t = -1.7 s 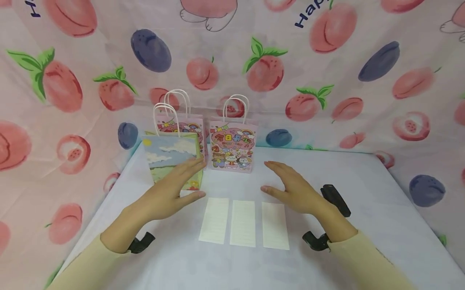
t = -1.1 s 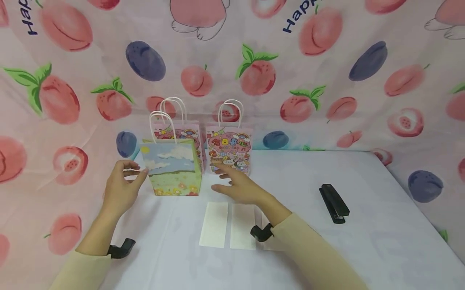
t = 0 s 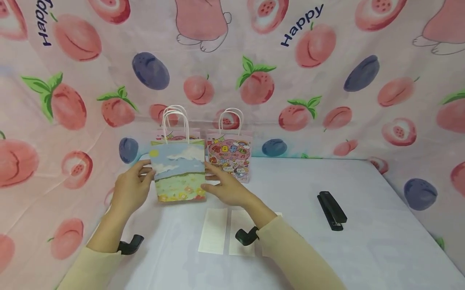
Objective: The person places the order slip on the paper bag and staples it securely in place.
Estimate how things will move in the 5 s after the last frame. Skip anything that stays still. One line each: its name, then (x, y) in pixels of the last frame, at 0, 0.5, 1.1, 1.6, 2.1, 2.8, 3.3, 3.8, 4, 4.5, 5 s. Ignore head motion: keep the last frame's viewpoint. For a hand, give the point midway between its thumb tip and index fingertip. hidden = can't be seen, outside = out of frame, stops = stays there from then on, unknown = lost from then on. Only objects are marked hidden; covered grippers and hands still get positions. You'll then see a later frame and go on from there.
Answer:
white lined order slip: (275, 234) (275, 234) (275, 234) (275, 234) (275, 234) (275, 234) (275, 234) (269, 228) (268, 224) (261, 198) (257, 173)
left hand: (155, 166) (178, 159) (212, 162) (230, 164) (234, 162) (236, 166) (235, 164) (235, 163) (235, 163) (236, 160) (239, 155)
right hand: (204, 173) (228, 168) (261, 171) (274, 174) (277, 172) (279, 183) (279, 210) (277, 211) (277, 206) (279, 191) (277, 170)

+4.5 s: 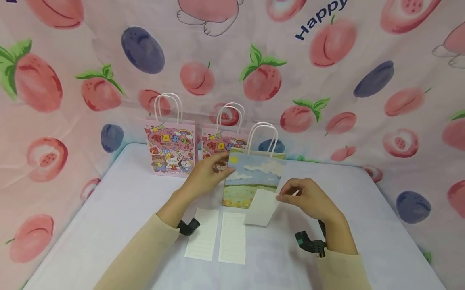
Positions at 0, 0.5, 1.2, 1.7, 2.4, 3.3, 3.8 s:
white lined order slip: (262, 207) (261, 181) (255, 176) stops
left hand: (234, 162) (238, 156) (250, 160) (250, 162) (250, 165) stops
right hand: (279, 199) (280, 176) (270, 165) (272, 157) (268, 160) (273, 159) (298, 162)

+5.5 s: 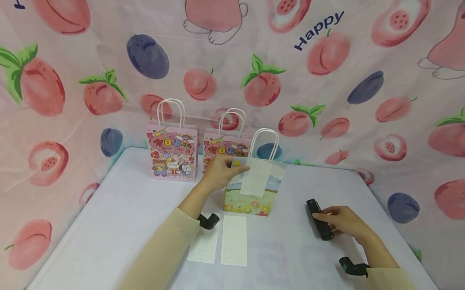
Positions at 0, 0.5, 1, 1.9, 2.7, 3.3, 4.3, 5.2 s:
black stapler: (320, 219) (317, 195) (316, 170) (296, 150) (272, 153) (270, 150) stops
left hand: (249, 169) (249, 170) (249, 171) (249, 171) (250, 169) (250, 169) (250, 171) (257, 164)
right hand: (319, 214) (318, 189) (319, 167) (295, 150) (272, 153) (271, 151) (268, 152) (266, 153)

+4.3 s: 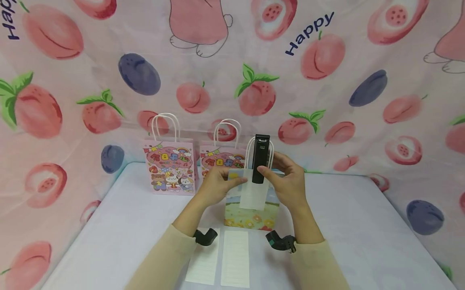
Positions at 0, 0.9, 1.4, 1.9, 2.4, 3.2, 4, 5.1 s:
black stapler: (260, 159) (260, 159) (259, 158) (259, 156) (259, 155) (258, 156) (268, 153) (297, 149)
left hand: (247, 181) (254, 174) (253, 174) (253, 173) (253, 172) (253, 173) (251, 176) (252, 179)
right hand: (264, 161) (262, 162) (259, 167) (256, 171) (255, 170) (254, 169) (266, 160) (298, 150)

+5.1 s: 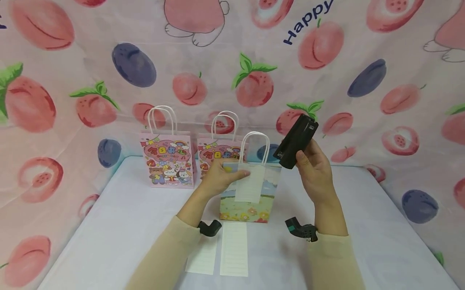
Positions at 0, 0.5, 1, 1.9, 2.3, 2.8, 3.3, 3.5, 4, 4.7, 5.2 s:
white lined order slip: (249, 184) (250, 184) (249, 183) (249, 182) (249, 183) (249, 184) (249, 184) (249, 184) (249, 184) (248, 181) (262, 169)
black stapler: (296, 141) (305, 157) (314, 177) (323, 203) (325, 211) (328, 218) (332, 219) stops
left hand: (250, 172) (251, 172) (251, 173) (251, 172) (251, 172) (241, 164) (232, 166) (232, 169) (233, 176) (231, 175) (242, 159)
right hand: (296, 142) (310, 151) (311, 172) (326, 199) (328, 206) (332, 212) (333, 208) (329, 197) (279, 189) (272, 183) (293, 168)

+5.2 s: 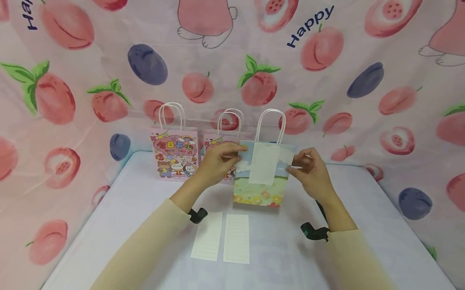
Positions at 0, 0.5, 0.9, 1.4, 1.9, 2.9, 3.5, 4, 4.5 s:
white lined order slip: (264, 164) (287, 151) (289, 149) (288, 153) stops
pink cartoon paper gift bag: (223, 152) (223, 152) (223, 152) (223, 152) (223, 152) (223, 152) (227, 161) (228, 161) (232, 166)
left hand: (246, 155) (268, 145) (272, 147) (274, 151) (277, 151) (210, 154) stops
right hand: (293, 164) (310, 148) (310, 147) (309, 150) (311, 144) (260, 157) (249, 154) (249, 156) (255, 158)

